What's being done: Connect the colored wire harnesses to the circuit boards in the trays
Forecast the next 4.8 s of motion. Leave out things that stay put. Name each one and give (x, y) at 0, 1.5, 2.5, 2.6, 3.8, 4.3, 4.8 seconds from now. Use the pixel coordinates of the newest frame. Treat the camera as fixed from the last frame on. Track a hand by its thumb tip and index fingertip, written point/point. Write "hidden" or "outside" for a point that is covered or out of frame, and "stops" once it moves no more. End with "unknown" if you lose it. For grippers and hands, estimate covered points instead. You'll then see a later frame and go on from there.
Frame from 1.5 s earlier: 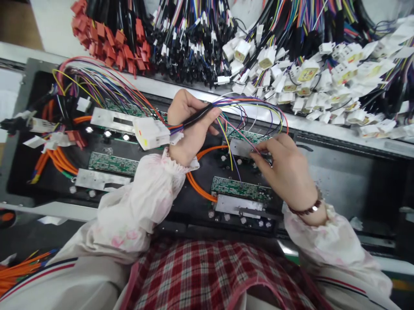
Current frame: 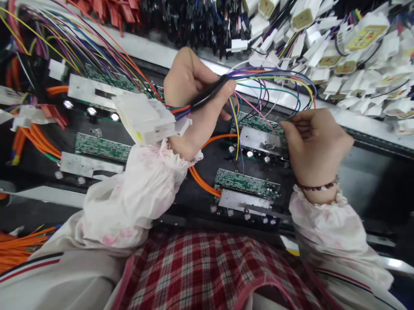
wire harness with white connectors: (210, 95) (209, 95) (203, 90) (203, 91) (207, 94) (206, 93) (205, 90)
right hand: (286, 123)/(291, 123) (270, 118)/(268, 117) (251, 117)/(250, 116) (252, 116)/(250, 116) (257, 119)/(257, 120) (258, 119)/(258, 120) (255, 126)/(255, 127)

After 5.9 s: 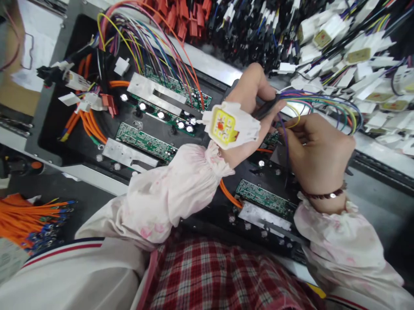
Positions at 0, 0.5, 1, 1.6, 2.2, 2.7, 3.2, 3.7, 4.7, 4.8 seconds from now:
wire harness with white connectors: (267, 109) (262, 111) (256, 130) (258, 135) (245, 121) (253, 129) (254, 140) (182, 130) stops
black tray with circuit boards: (267, 177) (267, 177) (267, 177) (267, 177) (267, 177) (262, 185) (262, 186) hidden (226, 165) (226, 165)
left hand: (285, 104)/(270, 103) (284, 105)/(280, 100) (252, 119)/(262, 118) (255, 125)/(251, 126) (246, 180)/(249, 169) (245, 180)/(247, 165) (246, 185)/(249, 166) (235, 8)/outside unknown
right hand: (284, 133)/(283, 131) (331, 153)/(322, 150) (306, 146)/(306, 145) (278, 110)/(272, 95) (268, 119)/(267, 115) (291, 137)/(303, 112) (324, 193)/(304, 182) unknown

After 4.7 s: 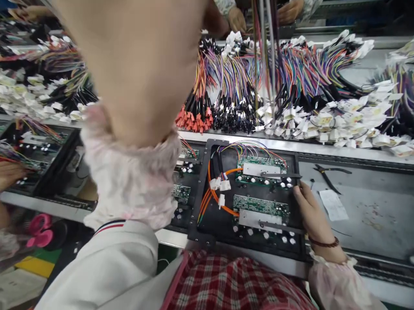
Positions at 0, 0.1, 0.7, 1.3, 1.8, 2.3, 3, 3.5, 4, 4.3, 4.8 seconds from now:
wire harness with black connectors: hidden (257, 87) (241, 153) (235, 147) (225, 140) (218, 139) (216, 141) (218, 137) stops
right hand: (293, 188)/(291, 180) (295, 189)/(292, 180) (245, 159)/(247, 164) (252, 156)/(252, 158) (287, 166)/(284, 167) (263, 160)/(261, 159) (263, 164)/(259, 162) (260, 167)/(260, 170) (256, 154)/(256, 155) stops

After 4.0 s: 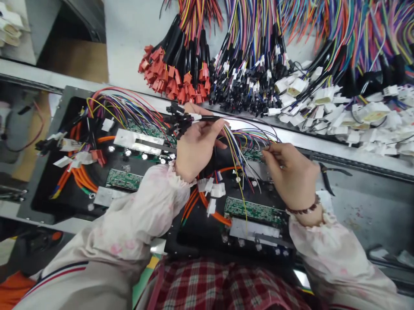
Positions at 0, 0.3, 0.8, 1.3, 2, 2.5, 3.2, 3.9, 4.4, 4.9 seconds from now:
left hand: (225, 119)/(218, 128) (231, 119)/(226, 131) (227, 120)/(224, 128) (231, 120)/(217, 125) (228, 121)/(216, 126) (230, 121)/(221, 127) (232, 120)/(216, 124) (232, 120)/(214, 123) (232, 124)/(227, 128) (231, 126)/(227, 130)
right hand: (265, 153)/(263, 153) (265, 153)/(265, 153) (264, 153)/(264, 153) (268, 160)/(266, 162) (262, 153)/(262, 154) (278, 165)/(277, 167) (282, 155)/(281, 154) (280, 155)/(278, 154) (245, 152)/(241, 143) (248, 151)/(246, 145)

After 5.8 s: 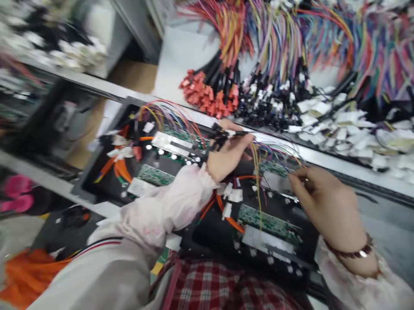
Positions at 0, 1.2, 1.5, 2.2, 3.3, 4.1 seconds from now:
left hand: (255, 135)/(250, 140) (259, 131)/(243, 135) (257, 130)/(247, 136) stops
right hand: (290, 176)/(291, 178) (284, 166)/(283, 168) (285, 168)/(283, 168) (283, 168)/(282, 168) (288, 169)/(284, 169) (287, 170)/(285, 170)

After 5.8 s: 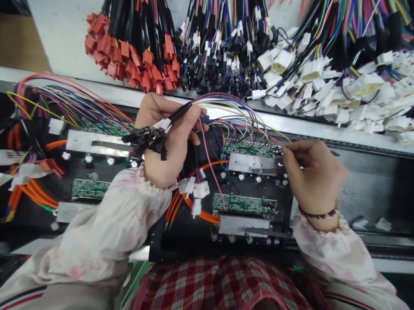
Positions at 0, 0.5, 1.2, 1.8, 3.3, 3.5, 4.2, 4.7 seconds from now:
left hand: (204, 107)/(185, 114) (202, 106)/(188, 114) (202, 108)/(179, 112) (198, 110)/(176, 110) (198, 111)/(177, 110) (200, 110)/(177, 112) (203, 109)/(187, 115) (199, 110)/(182, 116)
right hand: (285, 152)/(287, 152) (251, 160)/(256, 161) (258, 151)/(259, 150) (257, 151)/(257, 153) (260, 151)/(258, 154) (256, 150)/(256, 154) (251, 148)/(249, 147) (246, 148)/(246, 149)

